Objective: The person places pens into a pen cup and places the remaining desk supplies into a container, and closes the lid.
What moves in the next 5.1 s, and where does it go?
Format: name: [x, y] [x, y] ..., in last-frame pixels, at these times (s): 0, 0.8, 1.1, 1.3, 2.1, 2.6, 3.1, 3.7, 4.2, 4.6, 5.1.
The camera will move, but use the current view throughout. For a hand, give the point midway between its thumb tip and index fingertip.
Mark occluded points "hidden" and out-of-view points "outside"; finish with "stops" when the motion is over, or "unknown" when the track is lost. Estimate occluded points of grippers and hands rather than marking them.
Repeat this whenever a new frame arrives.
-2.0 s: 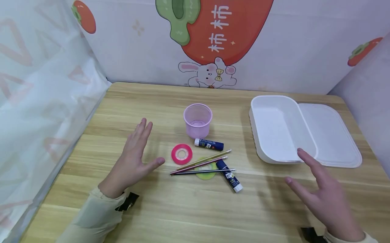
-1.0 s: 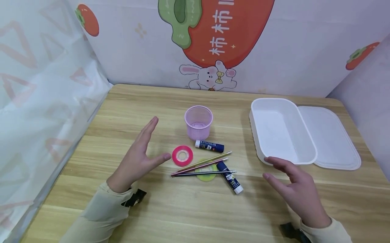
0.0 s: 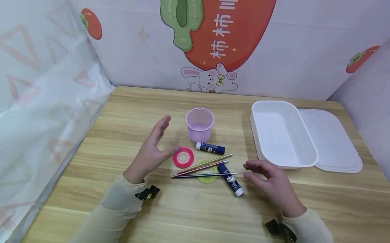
dark blue pencil: [205, 175] [205, 175] [205, 175] [205, 175] [205, 175] [205, 175] [207, 176] [211, 174] [216, 172] [220, 173] [221, 168]
left hand: [175, 130] [187, 127] [190, 126] [191, 124] [193, 119] stops
right hand: [247, 170] [240, 172] [239, 172] [238, 173] [236, 175] [235, 176] [236, 175] [241, 172] [245, 168] [248, 167] [255, 164]

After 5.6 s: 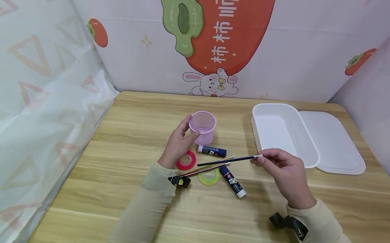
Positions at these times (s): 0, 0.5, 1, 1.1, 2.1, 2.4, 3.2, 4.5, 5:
dark blue pencil: [229, 161] [230, 151] [227, 142] [227, 141] [230, 128] [231, 125] [229, 120] [214, 124] [212, 127]
right hand: [259, 158] [259, 148] [257, 138] [256, 136] [259, 120] [260, 115] [260, 110] [237, 112] [232, 114]

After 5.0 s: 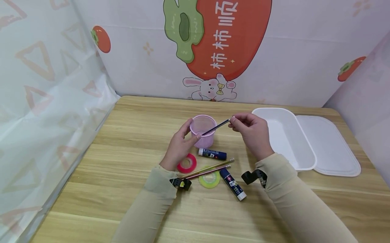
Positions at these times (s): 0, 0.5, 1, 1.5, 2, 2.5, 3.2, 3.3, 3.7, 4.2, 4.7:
right hand: [232, 118] [230, 120] [231, 121] [234, 130] [232, 145] [231, 151] [232, 155] [233, 156] [233, 157] stops

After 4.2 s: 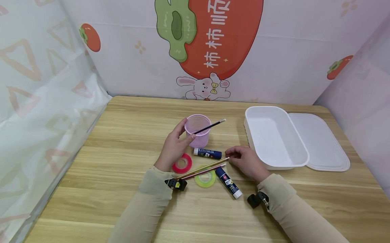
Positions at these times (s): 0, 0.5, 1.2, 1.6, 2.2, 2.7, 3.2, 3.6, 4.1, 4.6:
yellow pencil: [202, 169] [203, 168] [204, 168] [206, 167] [211, 162] [216, 154] [219, 146] [220, 141] [223, 135] [225, 127]
right hand: [228, 158] [229, 158] [230, 157] [232, 157] [239, 152] [244, 146] [249, 140] [252, 135] [257, 128] [258, 120]

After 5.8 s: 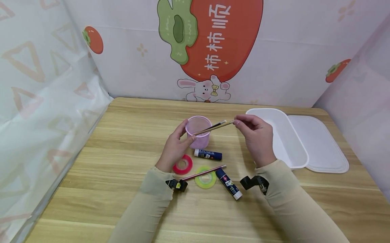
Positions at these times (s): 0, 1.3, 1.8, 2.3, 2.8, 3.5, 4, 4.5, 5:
right hand: [236, 118] [234, 136] [233, 148] [231, 156] [228, 162] [226, 165] stops

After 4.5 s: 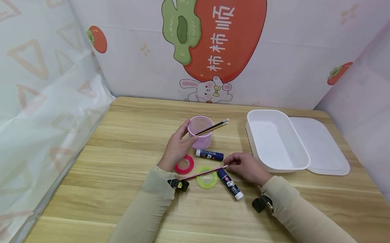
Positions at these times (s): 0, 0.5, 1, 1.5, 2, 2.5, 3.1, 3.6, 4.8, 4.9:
red pencil: [201, 173] [202, 173] [202, 171] [204, 166] [205, 162] [208, 155] [213, 150] [220, 144] [229, 132] [229, 132]
right hand: [226, 167] [227, 166] [228, 164] [231, 160] [235, 153] [238, 144] [242, 138] [248, 134] [262, 128] [261, 128]

